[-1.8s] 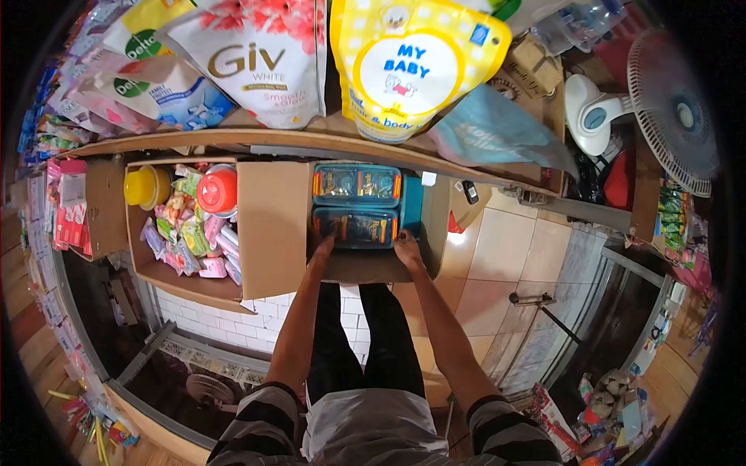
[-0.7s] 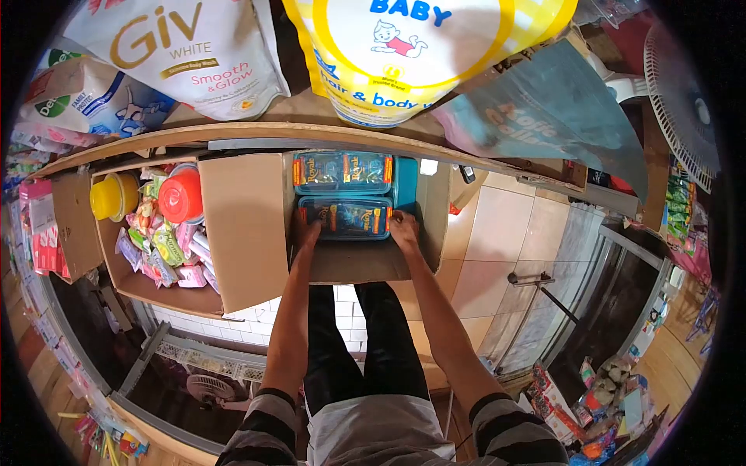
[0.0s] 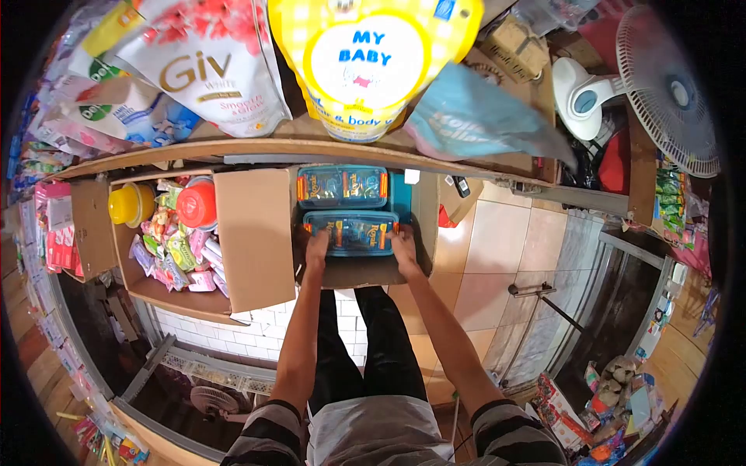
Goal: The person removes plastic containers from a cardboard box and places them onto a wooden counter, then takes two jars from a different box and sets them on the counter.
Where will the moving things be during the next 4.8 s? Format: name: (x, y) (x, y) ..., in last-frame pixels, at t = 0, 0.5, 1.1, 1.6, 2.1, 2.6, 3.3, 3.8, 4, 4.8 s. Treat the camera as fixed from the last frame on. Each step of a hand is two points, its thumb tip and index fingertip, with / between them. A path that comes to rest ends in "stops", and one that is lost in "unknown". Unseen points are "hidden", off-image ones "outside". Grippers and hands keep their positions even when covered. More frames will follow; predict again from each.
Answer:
teal plastic container with orange clips: (351, 233) (379, 245) (269, 337) (185, 387) (222, 436) (238, 464) outside outside outside outside
left hand: (329, 227)/(320, 234) (336, 243)/(317, 232) (187, 378)/(187, 344) (162, 432)/(154, 405) outside/(221, 464) outside outside outside outside outside
right hand: (388, 232)/(397, 224) (432, 268)/(449, 242) (336, 384)/(352, 325) (204, 421)/(172, 364) (214, 452)/(182, 412) outside/(197, 446) outside outside outside outside

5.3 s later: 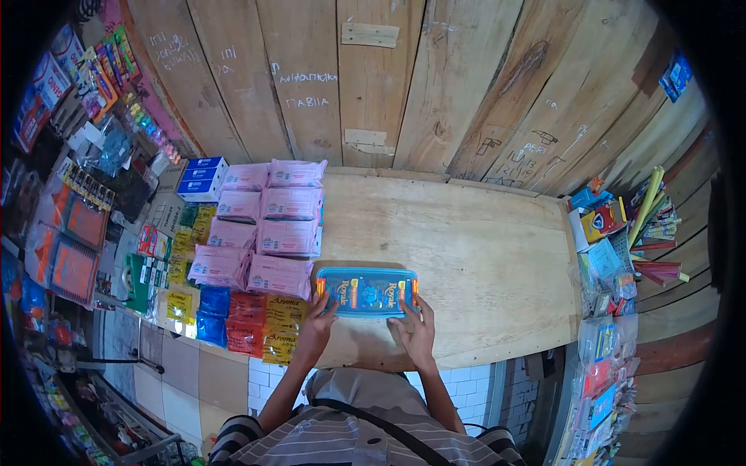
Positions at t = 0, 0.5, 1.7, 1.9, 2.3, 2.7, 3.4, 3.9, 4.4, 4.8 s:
teal plastic container with orange clips: (367, 292) (371, 256) (366, 182) (365, 181) (369, 183) (369, 183) (369, 183) (369, 183) (369, 183) hidden
left hand: (335, 319)/(337, 303) (339, 279)/(342, 264) (336, 199)/(340, 181) (337, 203)/(336, 184) (362, 286)/(363, 277) (373, 326)/(372, 322) (378, 329)/(371, 330) (380, 333)/(364, 336) (378, 348)/(361, 345) (346, 445)/(348, 439)
right hand: (394, 321)/(405, 301) (396, 282)/(407, 264) (387, 198)/(396, 182) (390, 199)/(399, 183) (390, 280)/(394, 280) (378, 326)/(384, 332) (375, 367)/(379, 368) (351, 447)/(354, 449) (292, 436)/(289, 435) (256, 443)/(254, 439)

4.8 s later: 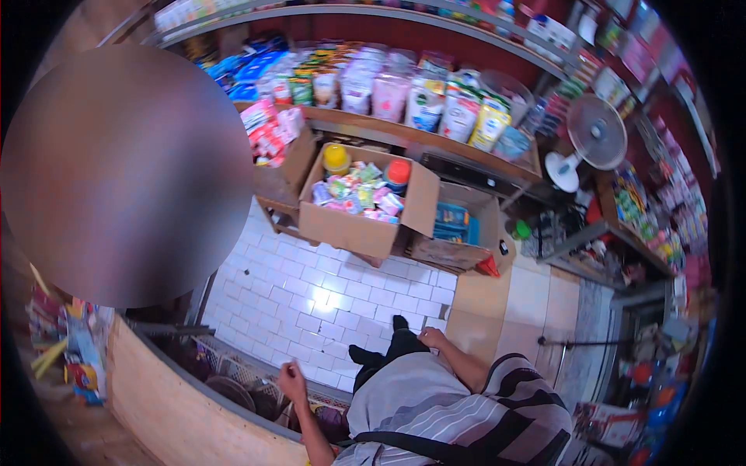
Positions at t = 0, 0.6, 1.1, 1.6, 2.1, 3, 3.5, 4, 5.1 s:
teal plastic container with orange clips: (451, 216) (451, 216) (451, 216) (451, 216) (451, 216) (447, 215) (450, 214) (473, 210) (450, 185)
left hand: (293, 361)/(291, 364) (411, 334)/(396, 333) (440, 281)/(430, 286) (453, 210)/(449, 216) (433, 214)/(422, 213) (431, 210)/(423, 209) (434, 209)/(428, 210) (458, 200)/(448, 203) (424, 201)/(414, 206)
right hand: (417, 337)/(421, 337) (471, 338)/(471, 346) (478, 304)/(479, 307) (477, 230)/(477, 233) (468, 225)/(471, 224) (468, 220)/(470, 220) (473, 214)/(472, 216) (492, 217)/(497, 213) (479, 174)/(468, 159)

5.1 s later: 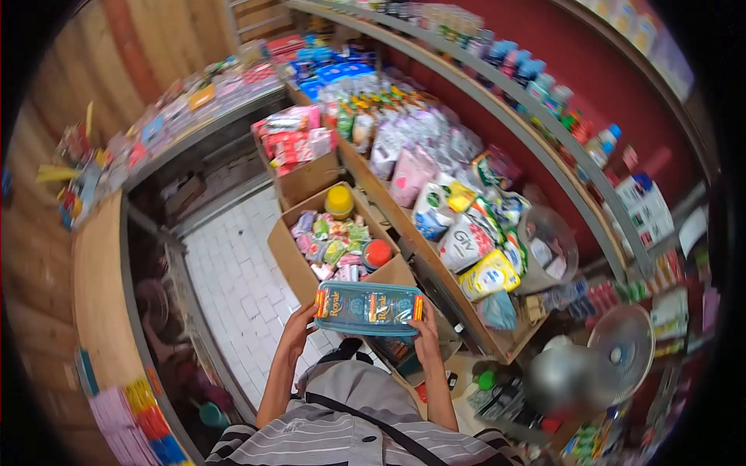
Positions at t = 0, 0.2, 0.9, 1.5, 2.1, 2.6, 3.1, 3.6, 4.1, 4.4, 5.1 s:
teal plastic container with orange clips: (369, 309) (351, 314) (226, 329) (154, 328) (121, 334) (104, 350) (102, 354) stops
left hand: (317, 304)/(319, 300) (300, 323)/(302, 318) (194, 361)/(201, 355) (142, 365)/(151, 362) (117, 367)/(127, 368) (103, 377)/(111, 379) (100, 378)/(107, 381) (92, 382)/(86, 385) (93, 383)/(88, 386) (100, 383)/(102, 388) (102, 367)/(93, 378)
right hand: (411, 322)/(421, 297) (394, 318)/(399, 292) (252, 311)/(246, 286) (158, 300)/(151, 288) (118, 307)/(113, 301) (96, 326)/(92, 321) (94, 330)/(91, 328) (84, 352)/(75, 352) (84, 352)/(76, 353) (85, 331)/(85, 330) (94, 339)/(81, 330)

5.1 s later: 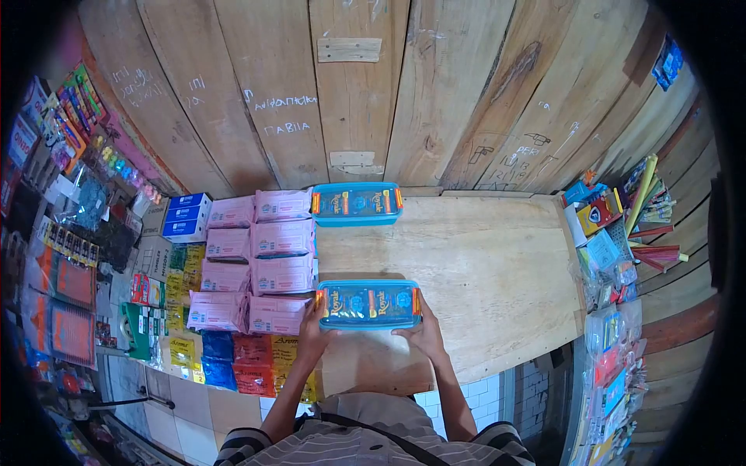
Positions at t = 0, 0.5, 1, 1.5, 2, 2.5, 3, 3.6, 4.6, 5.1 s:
teal plastic container with orange clips: (368, 304) (362, 263) (359, 246) (361, 243) (361, 243) (361, 243) (361, 243) (361, 243) hidden hidden
left hand: (342, 332)/(325, 294) (334, 290)/(326, 264) (331, 270)/(323, 250) (342, 293)/(340, 276) (385, 362)/(376, 360) (388, 361)/(375, 364) (388, 362)/(373, 365) (397, 395)/(381, 392) outside outside
right hand: (393, 333)/(420, 289) (387, 292)/(409, 254) (385, 270)/(404, 236) (390, 285)/(410, 260) (390, 360)/(397, 364) (392, 360)/(397, 359) (404, 427)/(407, 428) outside (242, 452)/(239, 445) outside/(248, 465)

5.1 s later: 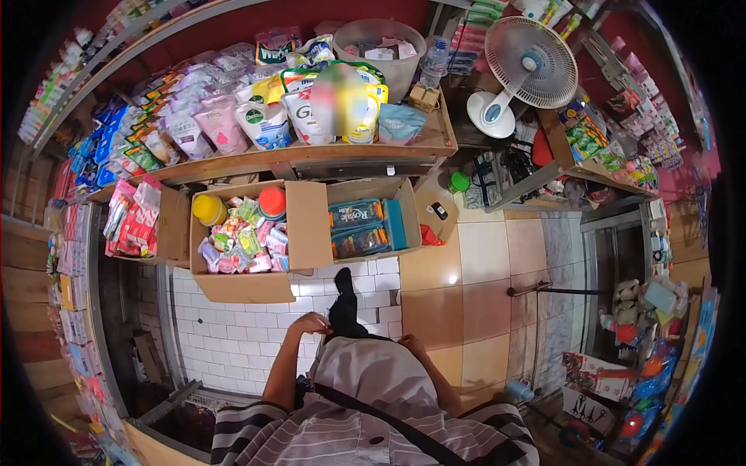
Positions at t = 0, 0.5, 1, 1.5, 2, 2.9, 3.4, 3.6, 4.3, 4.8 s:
teal plastic container with orange clips: (360, 242) (360, 242) (360, 242) (360, 242) (359, 242) (359, 242) (366, 237) (369, 234) (387, 214) (333, 222)
left hand: (332, 333)/(326, 327) (350, 241)/(352, 242) (342, 239)/(333, 242) (339, 241)/(337, 247) (341, 241)/(334, 242) (339, 241)/(337, 245) (336, 232)/(338, 241) (339, 227)/(340, 238) (348, 221)/(344, 226) (282, 242)/(280, 241)
right hand: (397, 342)/(401, 341) (386, 240)/(386, 238) (379, 240)/(384, 233) (376, 230)/(382, 229) (373, 230)/(381, 228) (373, 227)/(380, 221) (380, 220)/(387, 216) (387, 215)/(393, 213) (421, 191)/(420, 186) (379, 193)/(374, 181)

